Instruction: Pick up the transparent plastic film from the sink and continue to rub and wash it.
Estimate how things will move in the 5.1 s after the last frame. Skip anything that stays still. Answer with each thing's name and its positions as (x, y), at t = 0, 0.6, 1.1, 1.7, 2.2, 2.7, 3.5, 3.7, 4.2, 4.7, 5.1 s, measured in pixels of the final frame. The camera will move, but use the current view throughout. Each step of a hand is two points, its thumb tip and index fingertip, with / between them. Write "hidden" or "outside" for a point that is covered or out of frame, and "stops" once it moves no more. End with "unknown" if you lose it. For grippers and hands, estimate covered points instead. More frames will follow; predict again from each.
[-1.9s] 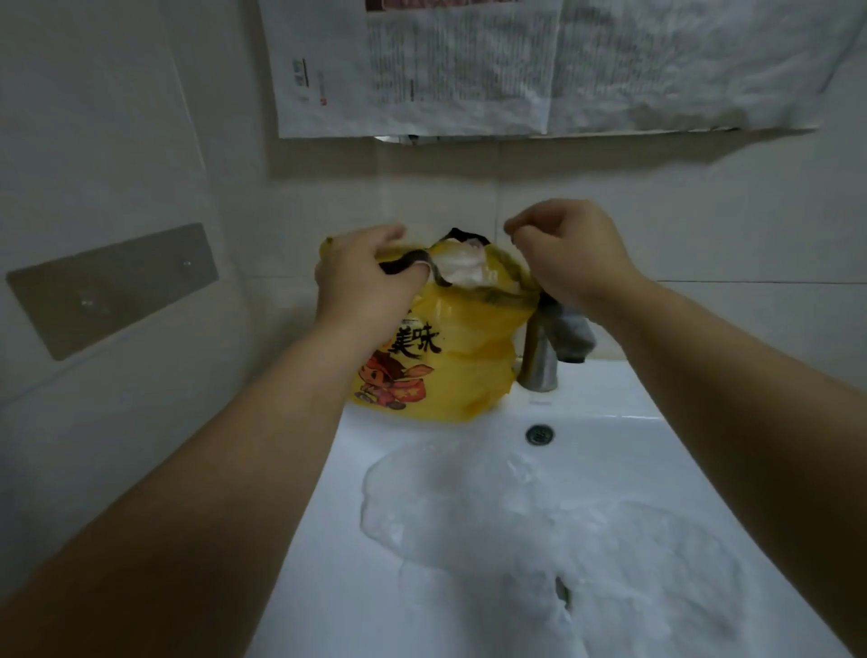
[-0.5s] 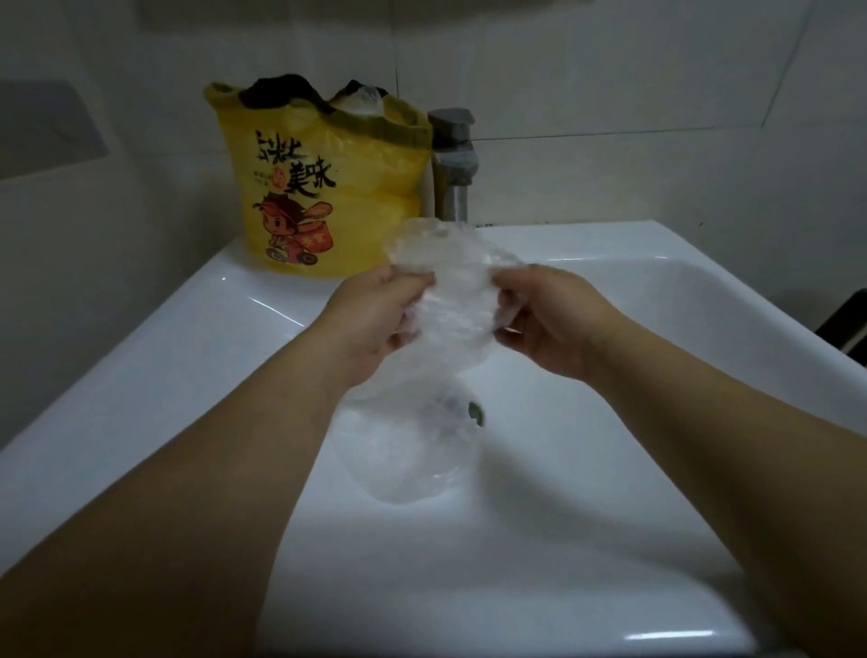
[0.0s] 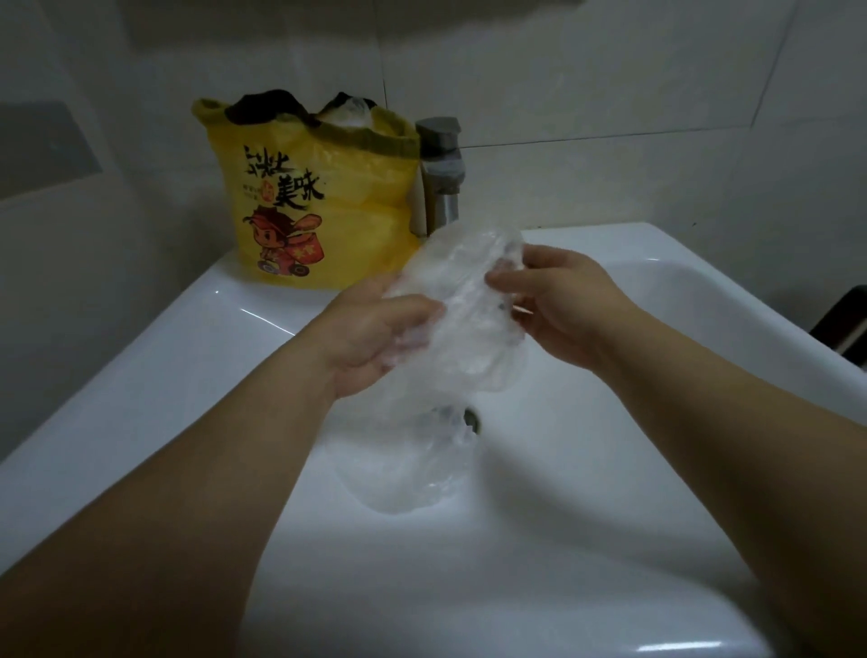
transparent plastic film: (461, 312) (489, 314) (423, 327) (452, 342) (461, 299) (474, 351) (442, 307) (441, 311) (444, 304) (471, 292) (430, 276)
left hand: (444, 310)/(438, 285) (472, 356)/(456, 329) (385, 248)/(396, 237) (439, 293)/(431, 294) (423, 288)/(419, 252) (481, 321)/(485, 340) (362, 256)/(359, 237) (394, 268)/(398, 259) (391, 273)/(393, 272) (447, 298)/(445, 307) (359, 266)/(361, 246)
right hand: (484, 279)/(477, 254) (531, 231)/(527, 235) (469, 341)/(470, 309) (508, 289)/(493, 283) (535, 216)/(513, 230) (476, 237)/(463, 253) (527, 239)/(529, 228) (499, 259)/(503, 231) (526, 237)/(526, 245) (555, 226)/(542, 226) (496, 306)/(487, 274)

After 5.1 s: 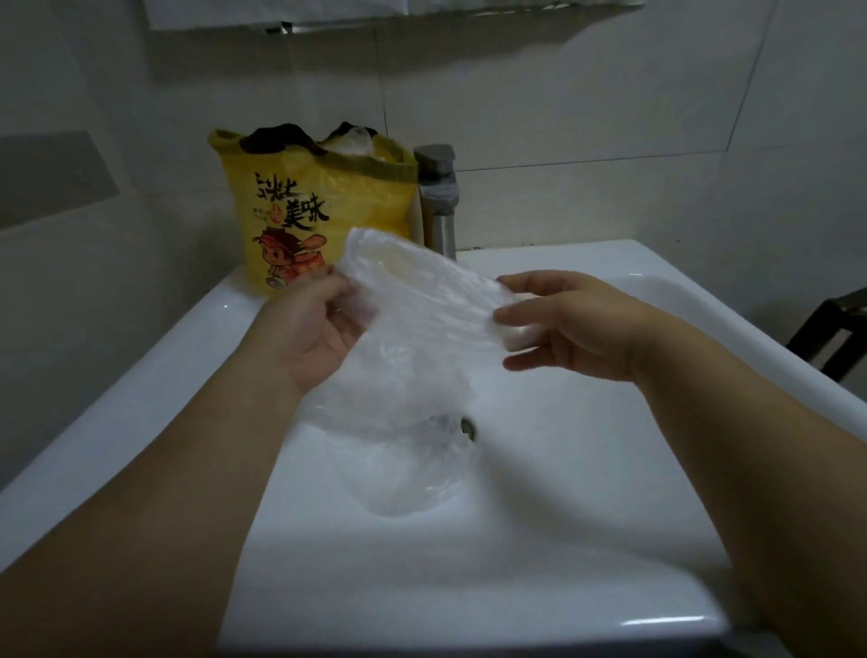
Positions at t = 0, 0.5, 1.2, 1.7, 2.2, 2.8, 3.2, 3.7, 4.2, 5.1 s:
transparent plastic film: (427, 292) (391, 280) (406, 305) (425, 321) (447, 332) (449, 317) (444, 299) (454, 302) (453, 321) (452, 300)
left hand: (361, 282)/(363, 264) (481, 289)/(489, 308) (372, 262)/(375, 264) (418, 319)/(436, 302) (433, 354)/(451, 345) (434, 340)/(444, 326) (429, 303)/(443, 294) (421, 308)/(447, 281) (450, 313)/(442, 323) (424, 295)/(430, 288)
right hand: (488, 319)/(480, 289) (430, 338)/(427, 344) (437, 363)/(419, 259) (417, 311)/(409, 322) (432, 324)/(430, 311) (452, 308)/(451, 296) (456, 306)/(448, 316) (487, 303)/(483, 291) (457, 297)/(488, 308) (471, 294)/(468, 275)

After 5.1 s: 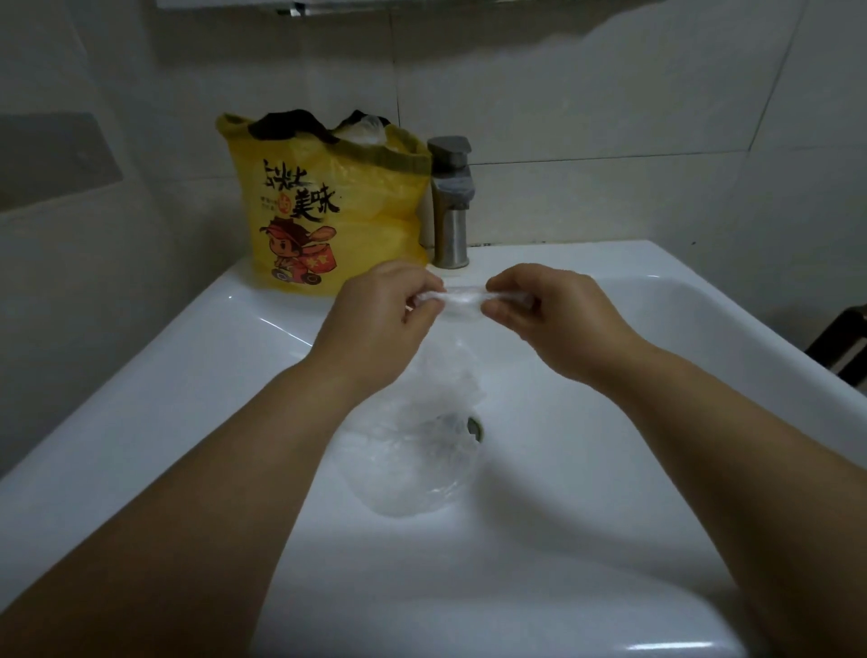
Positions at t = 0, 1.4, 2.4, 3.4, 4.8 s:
transparent plastic film: (465, 297) (489, 282) (471, 295) (476, 287) (474, 329)
left hand: (436, 291)/(442, 285) (465, 286)/(463, 292) (442, 292)/(462, 282) (440, 293)/(460, 275) (463, 323)/(474, 327)
right hand: (486, 292)/(482, 272) (502, 234)/(488, 262) (494, 268)/(500, 287) (506, 290)/(492, 280) (456, 336)/(496, 359)

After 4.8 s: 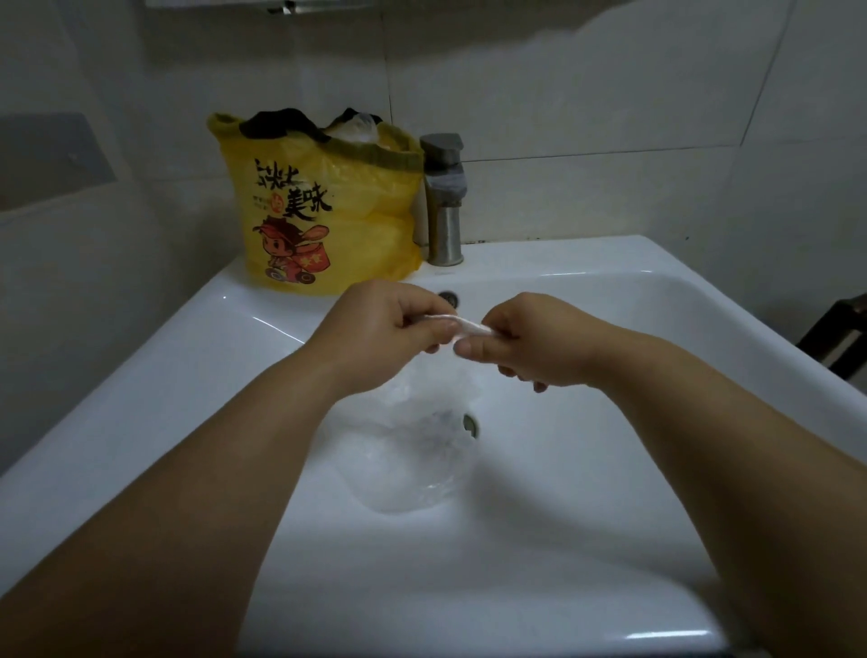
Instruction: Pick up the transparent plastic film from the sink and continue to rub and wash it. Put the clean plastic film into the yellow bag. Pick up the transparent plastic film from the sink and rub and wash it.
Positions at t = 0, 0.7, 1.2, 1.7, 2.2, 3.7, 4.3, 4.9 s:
transparent plastic film: (467, 326) (425, 235) (380, 105) hidden hidden hidden hidden hidden
transparent plastic film: (409, 393) (409, 393) (409, 393) (409, 393) (409, 393) (410, 362) (406, 345) (403, 313)
left hand: (457, 320)/(468, 323) (378, 229)/(376, 228) (300, 128)/(286, 91) (306, 104)/(318, 108) (295, 153)/(293, 128) (392, 308)/(345, 242) (359, 267)/(363, 276) (337, 252)/(352, 250)
right hand: (450, 333)/(490, 355) (470, 222)/(456, 231) (418, 39)/(417, 43) (357, 156)/(367, 175) (402, 194)/(387, 200) (438, 277)/(430, 285) (419, 253)/(409, 260) (450, 252)/(441, 253)

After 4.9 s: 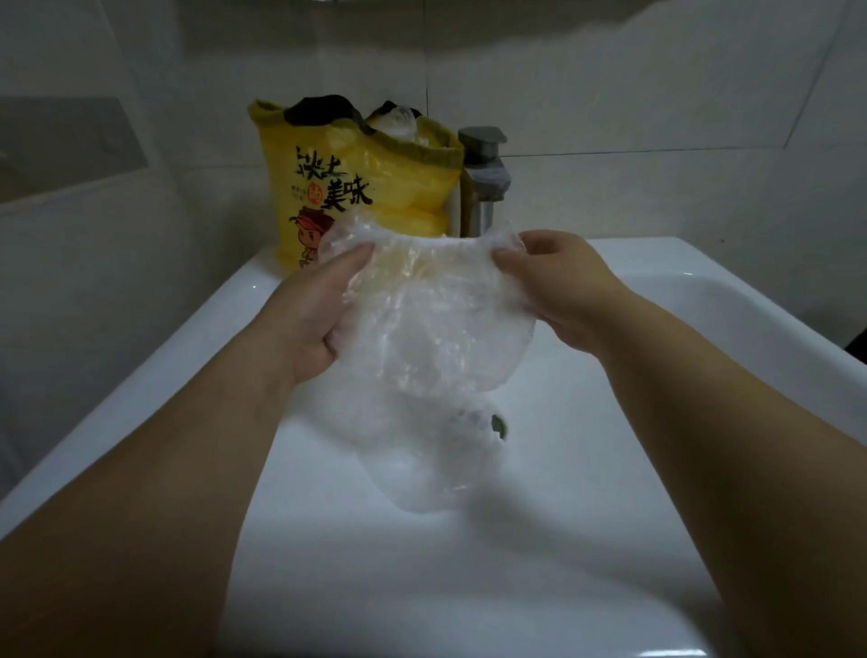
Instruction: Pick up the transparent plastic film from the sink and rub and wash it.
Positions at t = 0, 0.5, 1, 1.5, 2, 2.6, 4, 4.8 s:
transparent plastic film: (433, 309) (451, 291) (447, 368) (417, 289) (424, 291) (433, 296) (420, 276) (395, 265)
left hand: (376, 244)/(390, 243) (380, 282)/(391, 265) (472, 305)/(446, 336) (371, 237)/(374, 248) (373, 236)/(374, 261) (370, 246)/(375, 240) (376, 248)/(369, 237) (347, 247)/(344, 217)
right hand: (492, 247)/(481, 248) (521, 218)/(510, 221) (473, 244)/(472, 261) (512, 245)/(504, 262) (496, 265)/(488, 252) (493, 241)/(485, 243) (506, 221)/(493, 226) (481, 326)/(462, 321)

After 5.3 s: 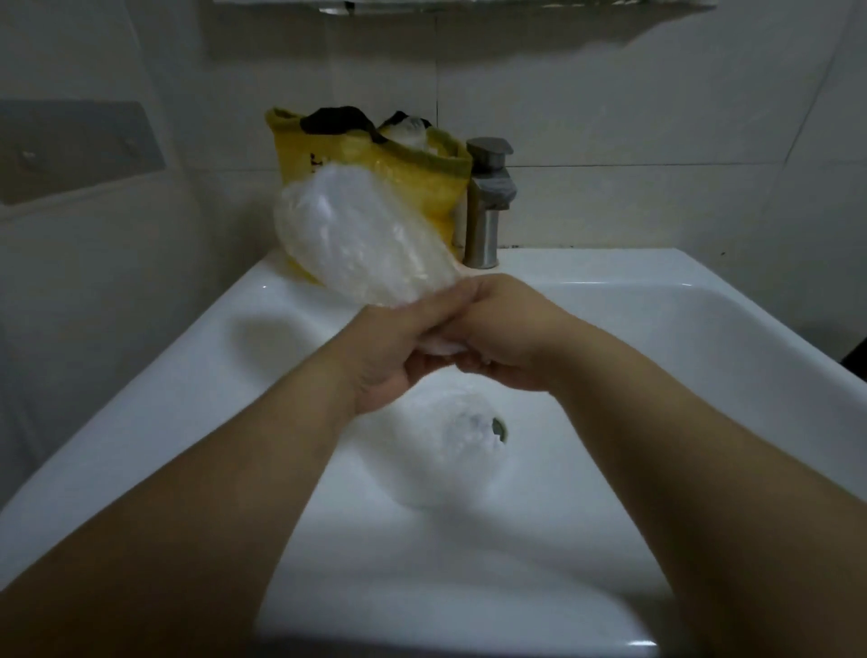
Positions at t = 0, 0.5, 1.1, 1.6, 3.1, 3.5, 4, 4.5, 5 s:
transparent plastic film: (373, 251) (403, 283) (404, 323) (435, 303) (456, 294) (452, 309) (446, 284) (447, 277) (450, 271)
left hand: (488, 275)/(487, 292) (356, 252)/(357, 243) (413, 310)/(414, 302) (442, 302)/(452, 277) (414, 297)/(435, 287) (400, 301)/(425, 311) (426, 302)/(426, 278) (423, 290)/(415, 239) (417, 272)/(430, 266)
right hand: (417, 336)/(418, 325) (431, 262)/(410, 306) (396, 317)/(382, 320) (424, 277)/(457, 252) (485, 298)/(459, 268) (501, 282)/(477, 307) (458, 311)/(455, 273) (465, 288)/(457, 237) (471, 263)/(461, 268)

